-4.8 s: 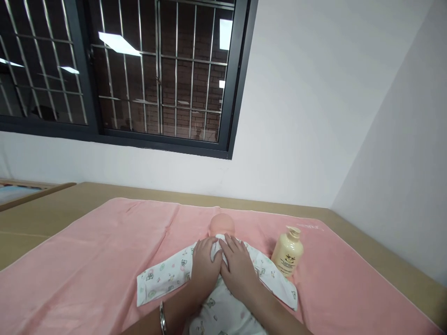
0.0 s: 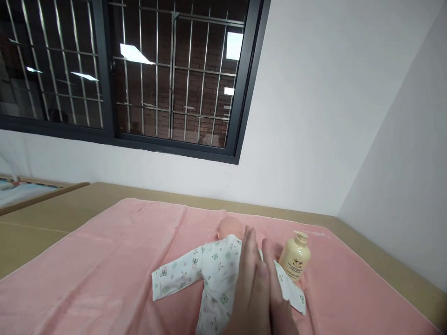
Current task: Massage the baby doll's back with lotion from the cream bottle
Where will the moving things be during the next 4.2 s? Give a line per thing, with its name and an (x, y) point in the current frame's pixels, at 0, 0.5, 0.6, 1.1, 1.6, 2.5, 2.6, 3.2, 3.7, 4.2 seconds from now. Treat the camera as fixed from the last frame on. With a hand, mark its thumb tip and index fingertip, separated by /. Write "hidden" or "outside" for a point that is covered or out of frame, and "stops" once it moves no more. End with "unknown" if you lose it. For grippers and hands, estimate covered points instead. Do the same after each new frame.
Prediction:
right hand: (263, 285)/(267, 233) (295, 269)/(304, 228) (287, 260)/(294, 222) (244, 237)/(248, 219) (237, 249)/(237, 237) (231, 267)/(227, 245) (231, 281)/(226, 254) (236, 256)/(239, 245) (240, 256)/(239, 244) (239, 259)/(238, 244)

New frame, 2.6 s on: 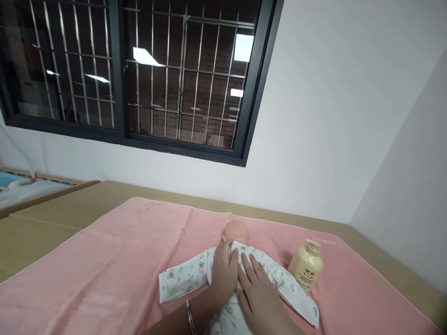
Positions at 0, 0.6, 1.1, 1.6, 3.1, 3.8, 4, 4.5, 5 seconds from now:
left hand: (234, 249)/(234, 240) (231, 249)/(234, 242) (236, 258)/(235, 248) (236, 258)/(237, 247) (239, 268)/(244, 250) (233, 257)/(236, 248) (233, 253)/(235, 246) (235, 262)/(238, 252) (234, 262)/(240, 249)
right hand: (240, 289)/(234, 260) (244, 262)/(246, 251) (248, 263)/(247, 250) (247, 266)/(245, 250) (250, 254)/(247, 251) (246, 256)/(245, 245) (243, 261)/(246, 248) (247, 260)/(247, 254) (243, 269)/(243, 252)

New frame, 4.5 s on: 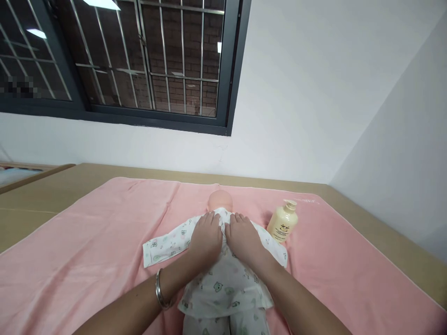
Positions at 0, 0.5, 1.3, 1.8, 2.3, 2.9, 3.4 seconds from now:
left hand: (216, 225)/(220, 217) (215, 225)/(221, 214) (216, 219)/(216, 211) (221, 226)/(221, 214) (221, 229)/(224, 218) (213, 222)/(217, 213) (207, 220)/(208, 207)
right hand: (227, 222)/(229, 217) (224, 230)/(225, 216) (225, 224)/(229, 215) (231, 215)/(229, 215) (233, 215)/(232, 214) (237, 216)/(235, 218) (217, 226)/(215, 212)

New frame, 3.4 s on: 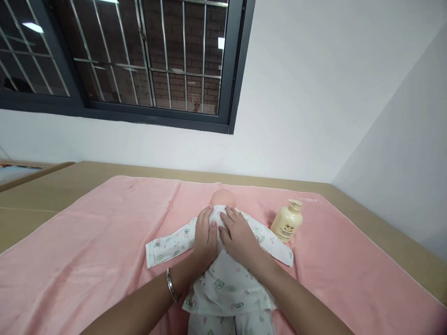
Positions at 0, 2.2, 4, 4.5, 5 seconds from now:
left hand: (212, 220)/(212, 207) (270, 224)/(280, 231) unknown
right hand: (221, 226)/(219, 213) (294, 206)/(289, 209) (233, 264)/(234, 210) (169, 308)/(198, 244) (205, 278)/(197, 238)

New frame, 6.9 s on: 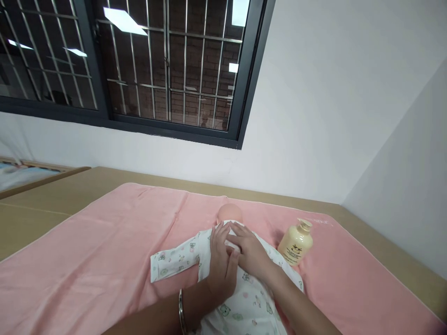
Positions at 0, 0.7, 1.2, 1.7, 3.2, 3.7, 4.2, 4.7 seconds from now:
left hand: (232, 249)/(228, 227) (228, 237)/(229, 230) (226, 240)/(229, 236) (228, 240)/(232, 238) (227, 233)/(227, 225) (227, 236)/(227, 226) (227, 235)/(231, 229) (227, 237)/(228, 226)

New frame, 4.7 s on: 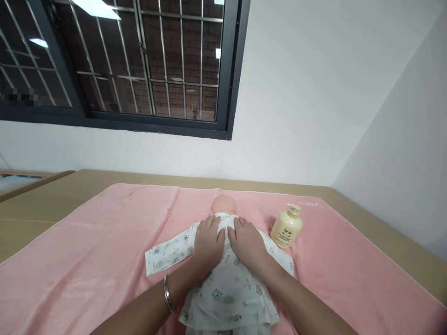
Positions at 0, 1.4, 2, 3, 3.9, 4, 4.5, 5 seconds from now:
left hand: (220, 228)/(221, 218) (223, 233)/(224, 221) (223, 233)/(224, 221) (224, 237)/(231, 228) (220, 227)/(221, 219) stops
right hand: (230, 229)/(234, 219) (233, 222)/(232, 219) (233, 222)/(232, 220) (232, 223)/(232, 217) (224, 235)/(225, 222) (228, 230)/(228, 218) (228, 238)/(229, 223) (227, 232)/(224, 226)

